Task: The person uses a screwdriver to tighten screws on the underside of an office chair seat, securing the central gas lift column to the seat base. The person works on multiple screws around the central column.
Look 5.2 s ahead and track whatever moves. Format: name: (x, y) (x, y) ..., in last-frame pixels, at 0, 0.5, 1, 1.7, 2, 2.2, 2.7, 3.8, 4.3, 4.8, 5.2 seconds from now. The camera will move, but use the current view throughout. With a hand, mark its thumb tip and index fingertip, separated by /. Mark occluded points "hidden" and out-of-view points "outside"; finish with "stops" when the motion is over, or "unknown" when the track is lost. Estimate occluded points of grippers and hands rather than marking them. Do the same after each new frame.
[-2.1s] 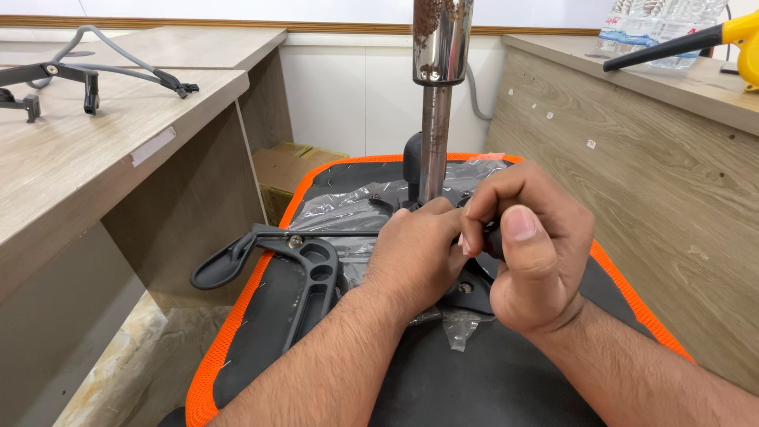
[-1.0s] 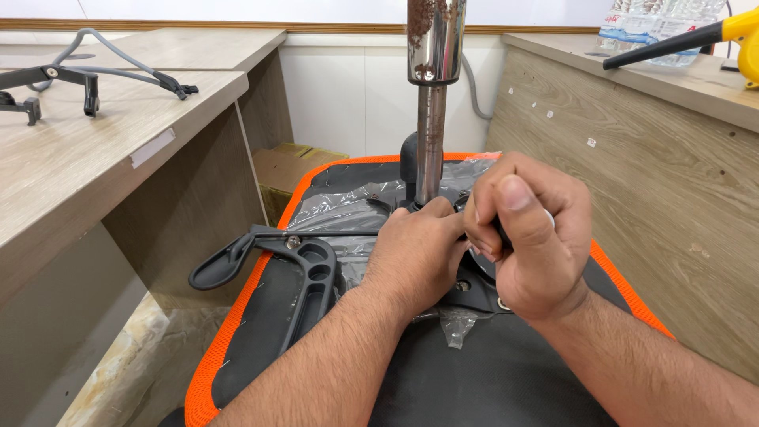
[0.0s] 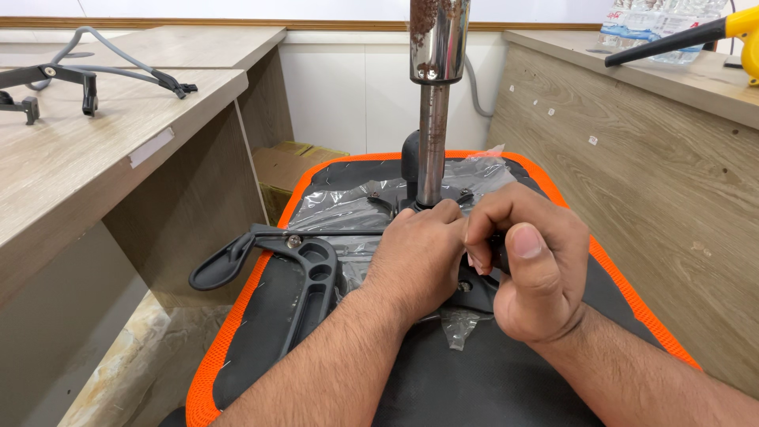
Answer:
black and red screwdriver: (497, 250) (505, 223) (497, 198) (497, 206) (500, 205) (489, 205) (498, 202) (508, 197) (504, 203) (495, 197) (510, 185)
left hand: (453, 250)/(468, 245) (468, 238)/(471, 223) (467, 235)/(467, 218) (471, 239)/(466, 225) (469, 238)/(461, 228) (471, 238)/(461, 228) (475, 239)/(470, 223) stops
right hand: (523, 231)/(481, 242) (580, 169)/(522, 200) (570, 128)/(507, 163) (524, 149)/(493, 186) (521, 149)/(488, 187) (502, 150)/(476, 189) (530, 130)/(493, 174) (569, 94)/(531, 149) (501, 129)/(518, 166) (479, 139)/(492, 161) (469, 153)/(484, 176)

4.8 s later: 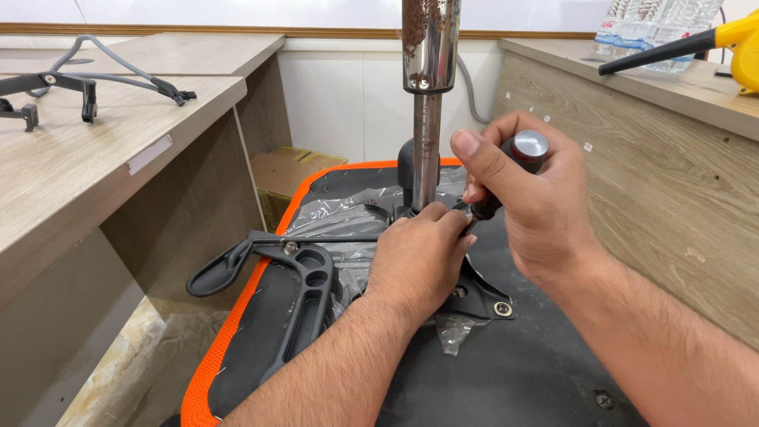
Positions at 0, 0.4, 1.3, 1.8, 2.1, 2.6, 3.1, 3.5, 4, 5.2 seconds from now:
black and red screwdriver: (489, 204) (503, 192) (506, 212) (508, 201) (489, 213) (436, 199) (449, 187) (433, 195) (428, 190) (423, 201)
left hand: (471, 238)/(462, 225) (473, 242)/(461, 230) (483, 232)/(472, 221) (435, 220)/(391, 192) (444, 236)/(386, 193) (432, 230)/(390, 211) (421, 215)/(416, 192) (417, 219)/(417, 214) (415, 207)/(414, 211) (425, 214)/(421, 205)
right hand: (472, 147)/(485, 168) (463, 161)/(477, 183) (523, 162)/(511, 175) (562, 157)/(510, 182) (517, 178)/(484, 190) (421, 155)/(431, 201) (405, 172)/(418, 181) (395, 208)/(450, 168) (402, 206)/(427, 171) (415, 214)/(418, 174)

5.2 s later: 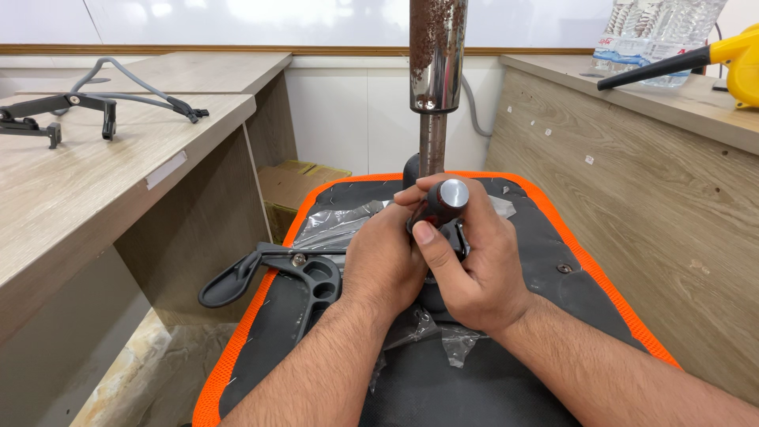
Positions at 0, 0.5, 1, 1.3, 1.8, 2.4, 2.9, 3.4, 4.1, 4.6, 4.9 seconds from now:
black and red screwdriver: (427, 213) (425, 215) (423, 216) (419, 218) (434, 206) (411, 229) (423, 220) (414, 226) (410, 222) (415, 218) (422, 219)
left hand: (429, 225)/(425, 217) (430, 220)/(420, 222) (433, 225)/(426, 210) (429, 220)/(416, 226) (424, 225)/(414, 227) (436, 223)/(420, 206) (419, 231)/(416, 228) (437, 227)/(420, 204) (434, 226)/(416, 212) (434, 219)/(423, 208) (433, 222)/(428, 212)
right hand: (420, 226)/(423, 188) (423, 224)/(429, 192) (440, 229)/(439, 169) (426, 193)/(421, 179) (393, 191)/(404, 217) (358, 238)/(377, 255) (384, 233)/(398, 249) (355, 219)/(372, 239) (357, 209)/(373, 229) (362, 185)/(382, 218) (371, 184)/(390, 218)

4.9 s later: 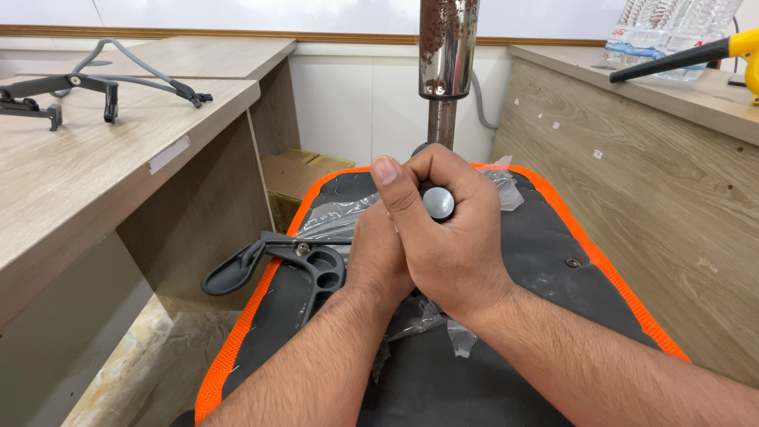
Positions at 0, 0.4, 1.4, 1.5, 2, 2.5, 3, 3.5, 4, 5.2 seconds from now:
black and red screwdriver: (432, 206) (438, 208) (512, 220) (504, 221) (494, 226) (498, 221) (502, 225) (494, 227) (497, 224) (475, 252)
left hand: (441, 211)/(435, 202) (449, 215)/(436, 206) (398, 176)/(416, 212) (391, 172)/(406, 213) (385, 173)/(389, 212) (395, 185)/(385, 211) (384, 201)/(383, 211) (392, 203)/(385, 212) (445, 251)/(399, 216) (436, 270)/(395, 221)
right hand: (380, 168)/(398, 205) (438, 132)/(443, 176) (580, 160)/(569, 177) (569, 167)/(555, 184) (565, 173)/(534, 184) (568, 170)/(535, 182) (584, 170)/(538, 182) (572, 176)/(527, 188) (569, 171)/(528, 186) (486, 241)/(478, 224)

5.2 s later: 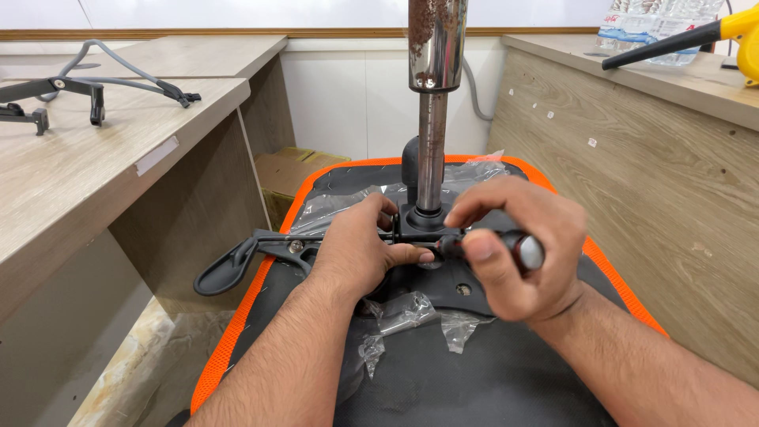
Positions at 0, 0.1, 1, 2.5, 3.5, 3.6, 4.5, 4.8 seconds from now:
black and red screwdriver: (463, 246) (449, 263) (455, 213) (455, 191) (457, 200) (452, 200) (455, 199) (460, 198)
left hand: (428, 265)/(387, 217) (423, 262)/(390, 214) (430, 258)/(388, 214) (449, 217)/(431, 216) (464, 221)/(441, 213) (463, 219)/(441, 202) (458, 220)/(438, 207) (455, 216)/(444, 206)
right hand: (472, 234)/(466, 217) (431, 280)/(436, 253) (460, 161)/(452, 195) (478, 152)/(509, 131) (476, 164)/(477, 139) (456, 177)/(470, 152) (456, 175)/(462, 162) (467, 167)/(461, 163)

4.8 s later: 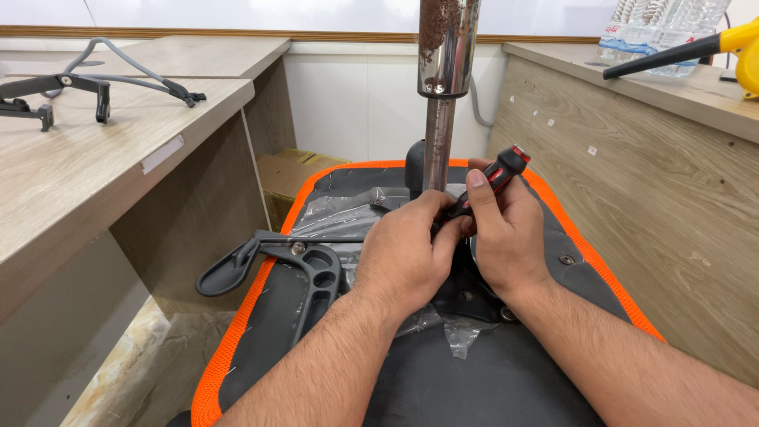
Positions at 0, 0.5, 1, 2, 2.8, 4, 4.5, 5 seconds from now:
left hand: (462, 221)/(450, 211) (463, 218)/(449, 220) (459, 223)/(437, 213) (464, 222)/(449, 220) (475, 227)/(462, 213) (475, 227)/(458, 228) (472, 232)/(453, 234) (471, 236)/(445, 229)
right hand: (475, 173)/(468, 168) (469, 175)/(473, 188) (456, 179)/(471, 177) (483, 170)/(476, 177) (498, 161)/(492, 154) (493, 165)/(488, 166) (476, 170)/(483, 172) (475, 175)/(480, 174)

